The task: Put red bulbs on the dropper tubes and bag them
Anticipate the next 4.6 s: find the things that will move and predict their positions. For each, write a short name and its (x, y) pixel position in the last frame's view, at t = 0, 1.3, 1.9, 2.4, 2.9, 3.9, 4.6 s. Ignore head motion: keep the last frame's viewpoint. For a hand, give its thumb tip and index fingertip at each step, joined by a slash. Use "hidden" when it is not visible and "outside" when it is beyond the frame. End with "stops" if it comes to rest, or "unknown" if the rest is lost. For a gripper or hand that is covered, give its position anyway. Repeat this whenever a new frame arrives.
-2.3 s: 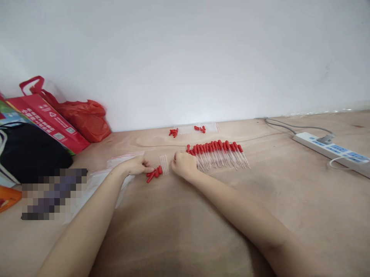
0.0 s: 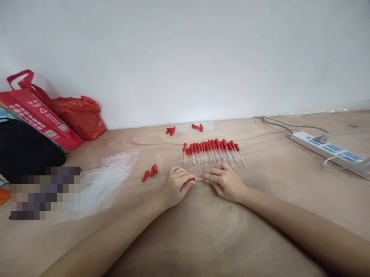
red rubber bulb: (193, 178) (195, 150) (186, 149) stops
clear dropper tube: (201, 178) (202, 152) (186, 157) (187, 159) stops
red rubber bulb: (145, 176) (145, 176) (143, 178) (144, 172) (139, 166) (193, 177) (192, 179)
clear dropper tube: (161, 163) (161, 163) (161, 163) (161, 163) (159, 161) (202, 175) (200, 179)
left hand: (195, 181)/(195, 183) (162, 153)/(160, 154) (153, 181)/(149, 171) (149, 181)/(148, 172) (139, 174)/(141, 172) (192, 179)/(197, 177) (194, 180)/(196, 182)
right hand: (208, 180)/(202, 180) (202, 160)/(199, 157) (188, 154)/(188, 152) (174, 157)/(175, 157) (156, 169)/(158, 163) (210, 177)/(204, 176) (210, 181)/(202, 181)

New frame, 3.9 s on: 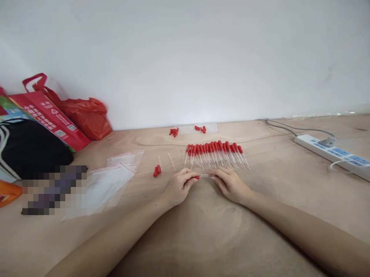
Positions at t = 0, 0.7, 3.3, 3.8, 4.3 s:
red rubber bulb: (156, 172) (156, 172) (149, 165) (197, 178) (196, 178)
clear dropper tube: (171, 161) (171, 161) (171, 152) (208, 174) (205, 177)
left hand: (196, 179)/(201, 177) (197, 181)/(200, 183) (154, 174)/(149, 168) (199, 181)/(203, 177) (198, 180)/(201, 180)
right hand: (213, 178)/(207, 177) (213, 182)/(205, 181) (169, 158)/(167, 159) (219, 177)/(211, 174) (215, 180)/(207, 177)

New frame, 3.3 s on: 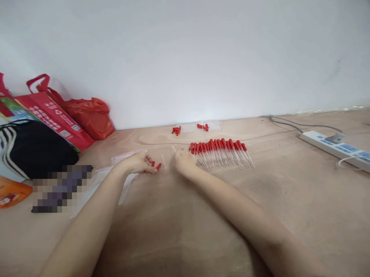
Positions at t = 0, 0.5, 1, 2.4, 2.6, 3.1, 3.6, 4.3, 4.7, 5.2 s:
red rubber bulb: (153, 164) (201, 176) (200, 176) (206, 158) (229, 136) (228, 141) (228, 141) hidden hidden hidden
clear dropper tube: (175, 151) (212, 172) (209, 175) (216, 161) (235, 144) (232, 150) hidden hidden hidden hidden
red rubber bulb: (158, 166) (158, 166) (158, 166) (158, 166) (156, 163) (151, 157) (151, 155) (190, 169) (200, 177) (200, 176)
clear dropper tube: (164, 162) (164, 162) (164, 162) (164, 162) (164, 162) (164, 162) (164, 160) (212, 168) (210, 174) (208, 176)
left hand: (158, 172)/(153, 167) (203, 179)/(207, 175) (203, 178)/(206, 178) (193, 168)/(193, 160) (164, 150)/(165, 148) (154, 161)/(154, 159) (153, 159)/(153, 159) (195, 170)/(195, 169) (204, 179)/(204, 177) (202, 179)/(205, 178)
right hand: (173, 156)/(171, 158) (223, 175)/(215, 172) (220, 178)/(211, 175) (222, 164)/(219, 165) (234, 147)/(231, 145) (231, 148)/(230, 148) (162, 164)/(166, 157) (222, 175)/(213, 168) (217, 177)/(209, 172) (216, 178)/(208, 174)

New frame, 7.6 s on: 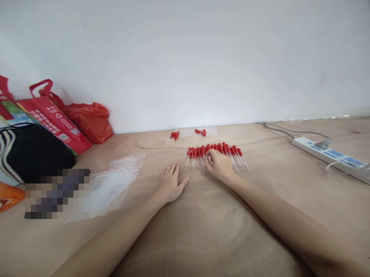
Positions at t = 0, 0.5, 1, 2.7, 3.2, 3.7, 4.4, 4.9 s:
clear zip bag: hidden (105, 194) (105, 194) hidden (100, 192) (100, 191) (178, 195) (179, 192)
left hand: (188, 178)/(179, 166) (186, 203)/(189, 184) (188, 202)/(190, 185) unknown
right hand: (207, 158)/(207, 157) (227, 202)/(216, 184) (225, 200)/(215, 185) (237, 165)/(227, 170) (230, 174)/(226, 171) (229, 179)/(224, 172) (193, 159)/(192, 160) (192, 160)/(193, 162)

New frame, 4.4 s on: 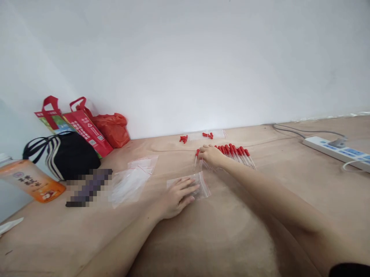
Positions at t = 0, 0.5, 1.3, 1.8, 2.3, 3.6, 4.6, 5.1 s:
clear zip bag: (188, 189) (189, 187) (194, 187) (203, 185) (208, 187) (210, 185) stops
dropper with red bulb: (202, 158) (200, 158) (223, 178) (228, 180) (225, 185) (217, 186) stops
dropper with red bulb: hidden hidden hidden hidden (233, 152) (231, 150) (243, 166) (224, 177)
left hand: (192, 198)/(199, 187) (196, 203)/(206, 195) (202, 196)/(208, 185) (213, 195)/(217, 184) (203, 198)/(209, 189) (201, 196)/(204, 190) (199, 197)/(207, 181) (201, 197)/(208, 180)
right hand: (202, 158)/(200, 160) (200, 160)/(201, 162) (236, 177)/(223, 177) (233, 185)/(224, 183) (229, 186)/(230, 187) (223, 152)/(222, 152) (252, 155)/(252, 159) (228, 176)/(229, 176)

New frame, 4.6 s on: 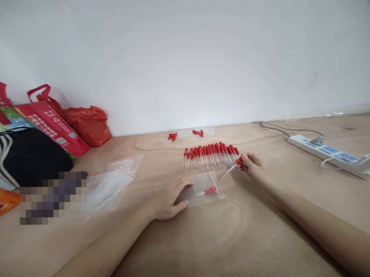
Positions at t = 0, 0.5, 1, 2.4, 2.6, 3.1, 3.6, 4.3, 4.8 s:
dropper with red bulb: (233, 167) (213, 180) (203, 190) (206, 190) stops
dropper with red bulb: hidden hidden hidden (233, 167) (221, 174) (207, 186) stops
dropper with red bulb: hidden hidden hidden hidden hidden hidden (234, 155) (234, 146) (232, 166)
left hand: (187, 203)/(195, 185) (188, 203)/(197, 184) (188, 205)/(195, 193) (189, 206)/(197, 188) (189, 206)/(197, 187) (189, 205)/(196, 185) (189, 206)/(197, 191) (190, 202)/(197, 192) unknown
right hand: (242, 155)/(242, 160) (218, 179)/(219, 178) (212, 186)/(215, 193) (241, 154)/(242, 158) (229, 164)/(233, 167) (213, 183)/(216, 184) (221, 169)/(220, 169) (234, 135)/(234, 139) (239, 156)/(241, 160)

